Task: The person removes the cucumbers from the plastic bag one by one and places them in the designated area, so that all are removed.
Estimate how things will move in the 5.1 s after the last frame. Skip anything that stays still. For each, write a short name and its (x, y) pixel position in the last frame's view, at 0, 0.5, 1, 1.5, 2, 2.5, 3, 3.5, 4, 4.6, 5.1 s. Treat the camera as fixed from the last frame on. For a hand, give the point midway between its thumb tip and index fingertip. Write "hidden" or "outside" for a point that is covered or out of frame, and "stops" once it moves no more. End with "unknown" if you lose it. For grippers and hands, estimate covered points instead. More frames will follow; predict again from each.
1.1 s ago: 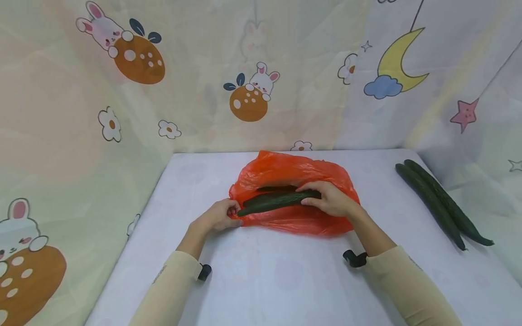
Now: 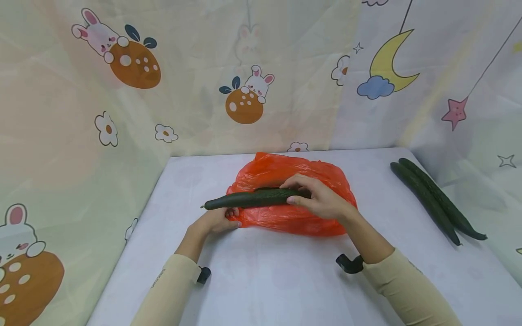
long green cucumber with a thin stem: (263, 197) (275, 172) (300, 156) (333, 150) (355, 158) (368, 167) (379, 171) (391, 180) (401, 188) (407, 194) (406, 194)
right hand: (287, 196) (300, 179) (320, 167) (346, 161) (367, 165) (380, 171) (391, 175) (406, 183) (417, 188) (422, 195) (422, 195)

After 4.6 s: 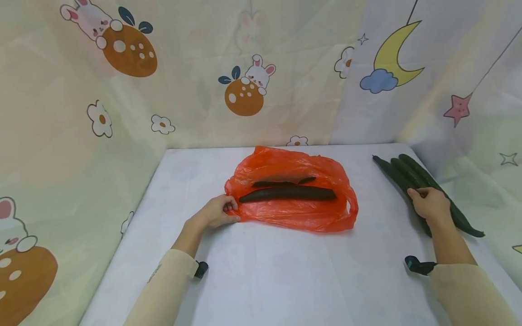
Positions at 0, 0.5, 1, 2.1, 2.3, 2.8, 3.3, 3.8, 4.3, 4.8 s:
right hand: (422, 192) (422, 192) (409, 180) (362, 158) (355, 156) (341, 156) (320, 162) (307, 171) (298, 182) (293, 184)

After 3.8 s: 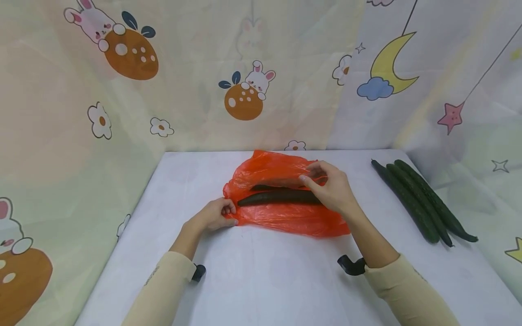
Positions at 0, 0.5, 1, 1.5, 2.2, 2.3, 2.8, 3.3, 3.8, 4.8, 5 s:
long tapered green cucumber: (285, 197) (285, 197) (285, 197) (285, 196) (285, 196) (286, 195) (285, 196) (285, 195) (285, 197) (280, 214) (275, 213)
right hand: (306, 175) (297, 185) (292, 187) (295, 188) (302, 190) (303, 190) (302, 193) (301, 194) (302, 192) (299, 213) (297, 212)

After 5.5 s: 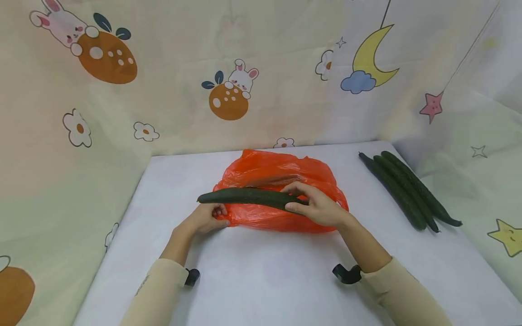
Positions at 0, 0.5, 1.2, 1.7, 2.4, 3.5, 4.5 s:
long tapered green cucumber: (261, 197) (273, 180) (312, 163) (340, 158) (359, 176) (375, 185) (374, 187)
right hand: (288, 201) (298, 189) (330, 178) (354, 172) (374, 186) (393, 190) (373, 187)

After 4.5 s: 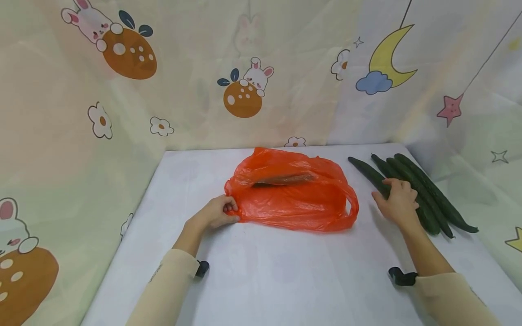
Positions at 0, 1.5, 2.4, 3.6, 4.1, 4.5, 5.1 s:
right hand: (386, 188) (340, 173) (301, 182) (288, 183) (285, 184) (286, 182) (290, 186)

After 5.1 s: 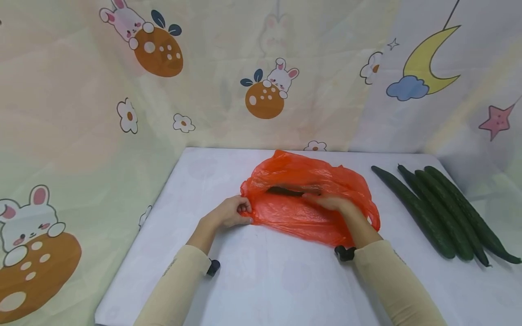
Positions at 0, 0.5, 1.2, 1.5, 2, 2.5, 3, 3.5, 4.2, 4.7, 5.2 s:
shorter blunt green cucumber: (301, 191) (302, 193) (305, 199) (305, 202) (294, 211) (288, 216) (290, 209) (308, 194) (331, 179) (356, 175) (377, 172)
right hand: (308, 191) (311, 194) (318, 196) (320, 198) (313, 213) (307, 220) (315, 216) (332, 205) (354, 194) (375, 193) (391, 190)

